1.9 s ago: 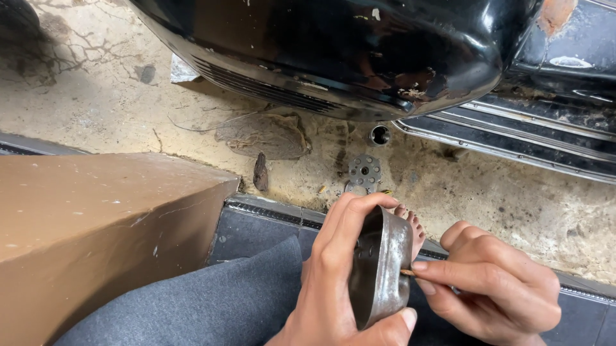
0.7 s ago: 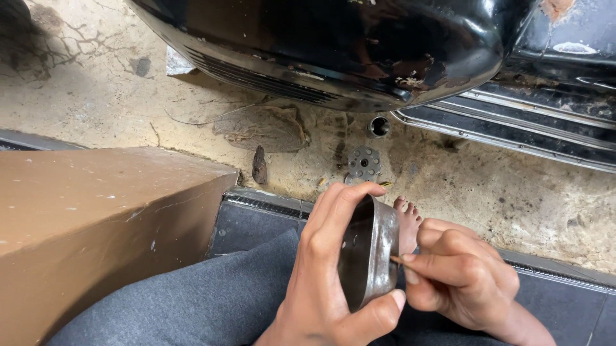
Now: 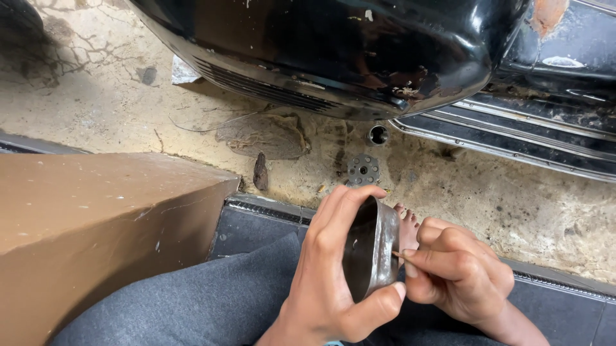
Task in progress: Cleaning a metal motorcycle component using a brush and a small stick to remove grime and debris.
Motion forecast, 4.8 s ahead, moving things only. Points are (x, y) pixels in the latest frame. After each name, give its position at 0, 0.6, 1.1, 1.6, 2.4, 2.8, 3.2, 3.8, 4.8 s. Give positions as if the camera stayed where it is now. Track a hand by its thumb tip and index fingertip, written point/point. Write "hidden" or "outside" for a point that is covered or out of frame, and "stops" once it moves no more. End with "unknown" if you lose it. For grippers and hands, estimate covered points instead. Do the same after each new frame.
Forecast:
small wooden stick: (400, 255) (403, 254) (400, 258) (401, 259) (418, 268) (415, 265) (410, 263) (403, 258) (395, 246)
left hand: (396, 294)/(390, 196) (399, 291)/(391, 195) (395, 293)/(390, 194) (394, 291)/(395, 196) (401, 299)/(404, 195) (405, 298)/(399, 198) (400, 294)/(391, 195) (393, 292)/(381, 194) (392, 274)/(376, 190)
right hand: (403, 267)/(413, 261) (404, 269)/(417, 259) (401, 267)/(414, 267) (401, 270)/(414, 266) (442, 290)/(441, 264) (430, 288)/(442, 265) (416, 282)/(436, 264) (411, 272)/(435, 256) (403, 255)/(421, 244)

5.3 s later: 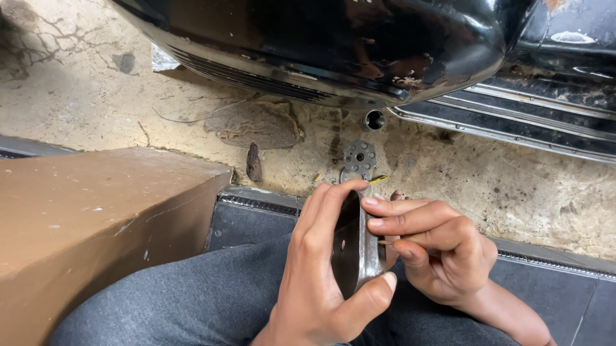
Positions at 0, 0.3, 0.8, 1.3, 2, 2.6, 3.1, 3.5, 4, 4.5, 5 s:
small wooden stick: (390, 242) (388, 241) (385, 236) (387, 236) (383, 240) (381, 237) (382, 241) (382, 241) (389, 261) (385, 260) (383, 259)
left hand: (388, 283)/(372, 187) (386, 279)/(370, 188) (387, 272)/(372, 186) (388, 274)/(375, 186) (383, 273)/(368, 184) (383, 272)/(368, 184) (384, 277)/(369, 185) (385, 275)/(371, 185) (386, 295)/(377, 180) stops
right hand: (400, 252)/(421, 242) (400, 245)/(415, 240) (395, 241)/(416, 240) (398, 240)/(414, 238) (390, 242)/(410, 245) (389, 242)/(407, 243) (387, 243)/(408, 247) (388, 240)/(410, 245) (398, 266)/(416, 260) (394, 262)/(414, 259) (395, 253)/(417, 253)

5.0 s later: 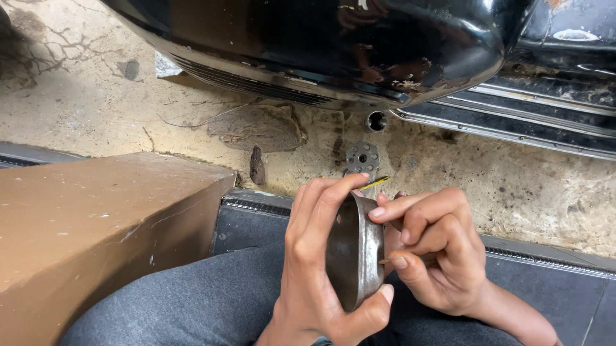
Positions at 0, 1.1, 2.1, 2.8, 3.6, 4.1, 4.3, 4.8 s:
right hand: (396, 256)/(419, 255) (394, 250)/(420, 254) (387, 238)/(415, 250) (394, 261)/(413, 256) (394, 261)/(412, 263) (394, 264)/(413, 265) (396, 260)/(414, 262) (395, 252)/(415, 254)

